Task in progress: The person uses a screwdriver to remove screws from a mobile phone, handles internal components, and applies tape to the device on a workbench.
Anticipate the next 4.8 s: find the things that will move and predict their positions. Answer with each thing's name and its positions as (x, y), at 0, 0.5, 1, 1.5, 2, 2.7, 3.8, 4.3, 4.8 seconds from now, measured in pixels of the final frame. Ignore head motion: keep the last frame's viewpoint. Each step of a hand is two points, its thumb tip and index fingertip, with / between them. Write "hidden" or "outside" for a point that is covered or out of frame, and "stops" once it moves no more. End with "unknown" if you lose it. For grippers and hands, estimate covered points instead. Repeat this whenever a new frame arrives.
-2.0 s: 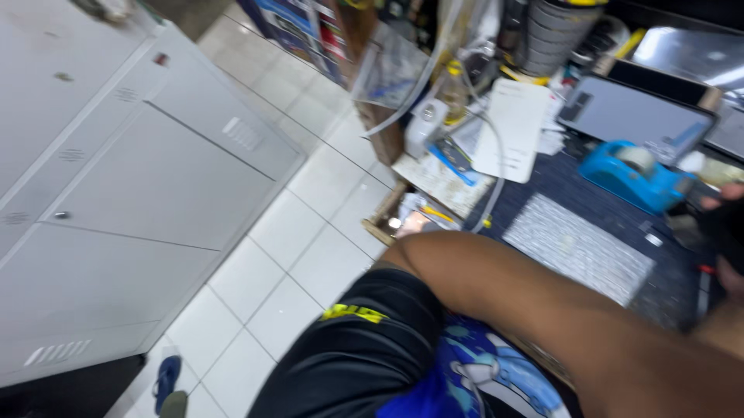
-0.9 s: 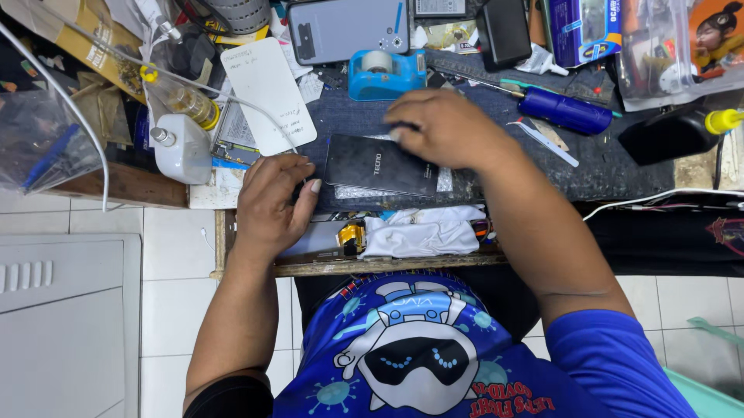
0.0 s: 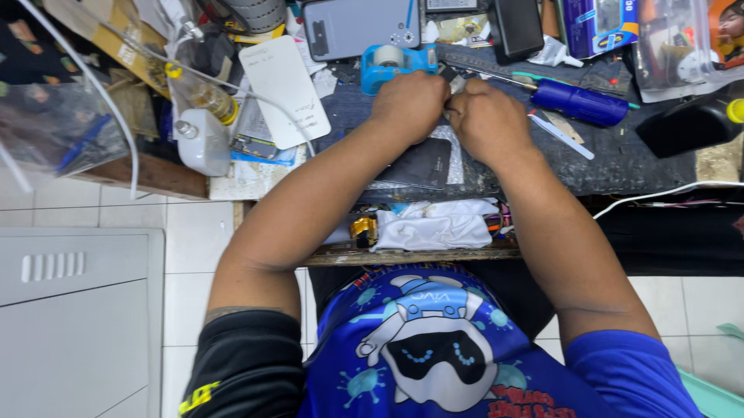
small SIM card tray: hidden hidden (447, 131) (438, 149) (443, 152) (453, 161) (462, 185) (451, 195) (447, 196)
left hand: (437, 107)/(435, 107) (499, 125)/(501, 116) (450, 147)/(454, 131) (432, 159)/(437, 142) (435, 163)/(439, 145) (443, 171)/(448, 154) (456, 192)/(456, 186) (442, 198)/(442, 189) (442, 199)/(441, 192)
right hand: (447, 115)/(452, 113) (486, 128)/(500, 124) (493, 144)/(500, 134) (468, 156)/(476, 133) (479, 152)/(481, 144) (472, 156)/(471, 151) (466, 195)/(482, 178) (460, 204)/(466, 195) (452, 204)/(459, 197)

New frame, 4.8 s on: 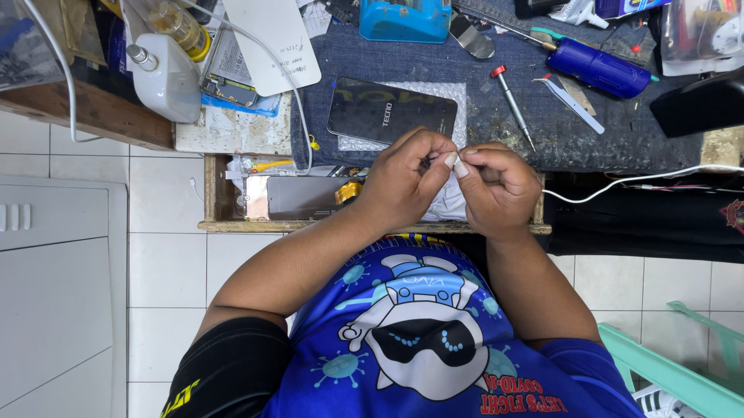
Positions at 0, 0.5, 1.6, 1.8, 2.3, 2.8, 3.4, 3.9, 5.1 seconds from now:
black Tecno smartphone: (392, 114) (392, 114) (339, 104) (341, 107) (380, 93) (377, 95) (371, 101) stops
small SIM card tray: (457, 154) (457, 156) (339, 150) (338, 142) (360, 97) (360, 93) (352, 92) (353, 98) (359, 81)
left hand: (452, 158)/(452, 149) (449, 162)/(451, 155) (337, 153)/(339, 145) (335, 145)/(337, 136) (356, 104)/(357, 92) (355, 97)/(356, 85) (346, 98)/(341, 67) (348, 98)/(346, 65) (340, 84)/(356, 69)
right hand: (461, 163)/(470, 156) (459, 163)/(472, 153) (403, 156)/(397, 53) (404, 158)/(408, 59) (409, 160)/(439, 69) (398, 160)/(447, 69) (402, 155)/(450, 64) (403, 154)/(448, 64) (396, 159)/(433, 73)

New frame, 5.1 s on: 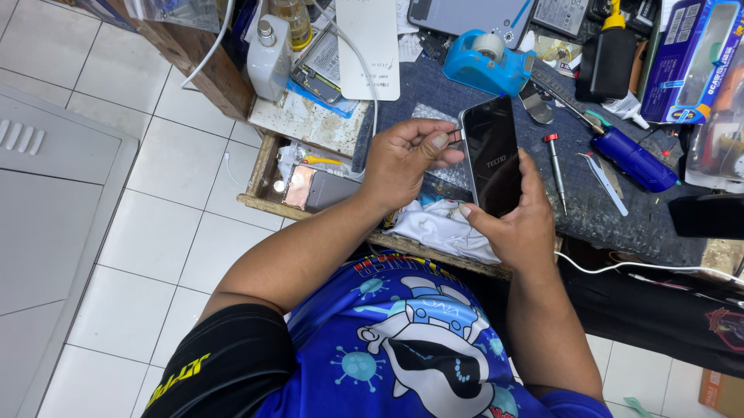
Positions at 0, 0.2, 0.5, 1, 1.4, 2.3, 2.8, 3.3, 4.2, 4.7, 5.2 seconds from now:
black Tecno smartphone: (492, 156) (495, 155) (490, 156) (489, 157) (489, 157) (494, 170) (498, 184) (506, 177) (516, 163) stops
small SIM card tray: (455, 137) (456, 138) (453, 139) (448, 142) (446, 141) hidden hidden hidden (472, 131) (467, 142) (471, 144)
left hand: (441, 135)/(452, 128) (441, 136)/(454, 129) (447, 144)/(452, 133) (445, 144)/(447, 144) (445, 142)/(447, 146) (452, 162)/(462, 147) (456, 163)/(462, 163) (456, 164)/(466, 159) (470, 145)/(471, 118) (464, 146)/(467, 116) (469, 148)/(471, 128)
right hand: (464, 207)/(515, 149) (466, 207)/(517, 149) (462, 205)/(528, 150) (462, 206)/(533, 150) (460, 207)/(534, 149) (481, 223)/(504, 169) (488, 236)/(504, 187) (492, 229)/(518, 188) (488, 221)/(560, 162) (480, 218)/(562, 165) (481, 216)/(564, 166)

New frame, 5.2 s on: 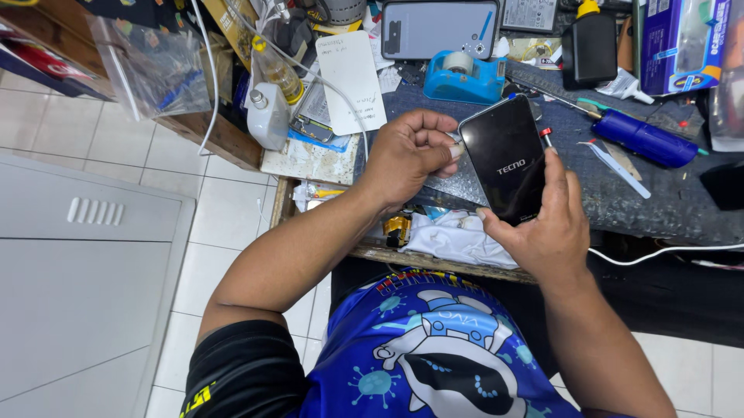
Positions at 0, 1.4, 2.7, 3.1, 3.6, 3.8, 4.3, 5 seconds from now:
black Tecno smartphone: (507, 160) (509, 151) (500, 171) (501, 175) (499, 173) (500, 172) (500, 172) (494, 163)
small SIM card tray: (457, 146) (446, 141) hidden (463, 159) (461, 158) (461, 159) (459, 162) (470, 202)
left hand: (454, 150)/(454, 131) (451, 149)/(450, 144) (449, 165)/(453, 158) (449, 168)/(455, 163) (449, 164)/(453, 164) (448, 165)/(454, 163) (446, 168)/(451, 165) (458, 201)/(462, 203)
right hand: (483, 215)/(555, 148) (482, 207)/(557, 146) (494, 228)/(526, 167) (496, 231)/(520, 169) (493, 232)/(528, 168) (493, 232)/(536, 165) (492, 234)/(550, 160) (492, 206)/(489, 189)

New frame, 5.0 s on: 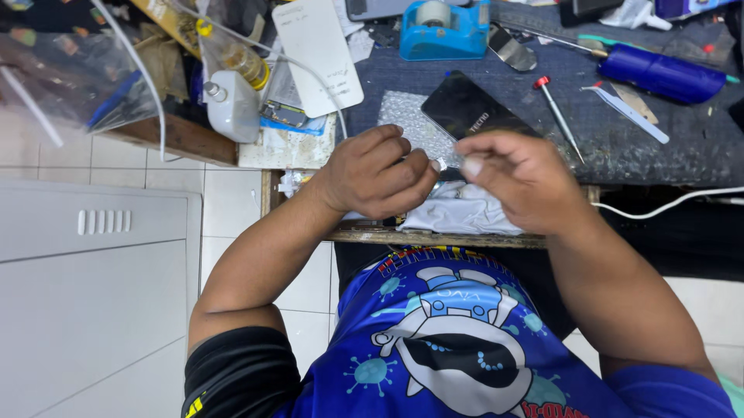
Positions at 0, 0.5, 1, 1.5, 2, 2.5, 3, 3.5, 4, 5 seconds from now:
black Tecno smartphone: (477, 116) (477, 116) (477, 116) (477, 116) (461, 115) (473, 104) (456, 110) (448, 110) (432, 116) (431, 134)
small SIM card tray: (439, 166) (455, 166) (449, 162) (449, 154) (416, 145) (395, 116) (410, 100) (407, 98) hidden hidden
left hand: (428, 166)/(431, 167) (437, 191)/(445, 164) (438, 173)/(445, 163) (442, 163)/(444, 158) (414, 147)/(418, 144) (393, 116)/(398, 111) (405, 103)/(410, 92) (400, 105)/(406, 94) (406, 108)/(398, 78) (349, 134)/(345, 117)
right hand: (468, 167)/(464, 149) (465, 172)/(461, 168) (461, 166)/(460, 162) (449, 160)/(454, 155) (459, 170)/(484, 107) (473, 162)/(501, 87) (447, 169)/(485, 94) (439, 169)/(491, 90) (441, 168)/(488, 89) (474, 182)/(470, 94)

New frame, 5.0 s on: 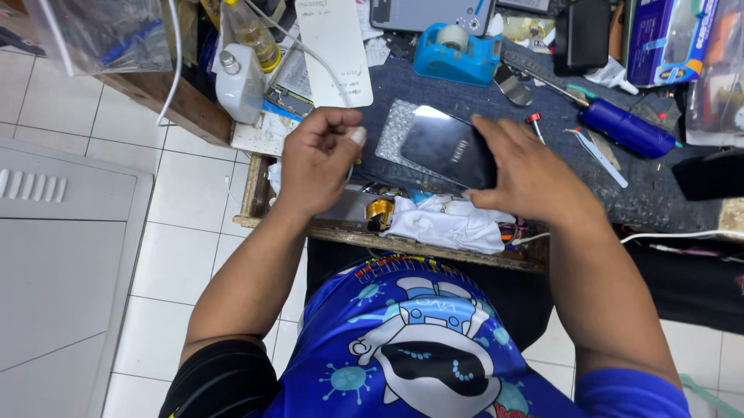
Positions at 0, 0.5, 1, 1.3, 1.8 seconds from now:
black Tecno smartphone: (452, 149) (449, 156) (483, 181) stops
white cloth: (446, 225) (446, 225) (446, 225) (446, 225) (467, 238)
left hand: (362, 139)/(359, 122) (394, 138)/(390, 102) (430, 97)/(453, 28) (365, 196)/(369, 181) (471, 259)/(480, 235)
right hand: (475, 199)/(480, 116) (481, 189)/(495, 141) (599, 209)/(598, 202) (563, 245)/(562, 235) (492, 249)/(499, 239)

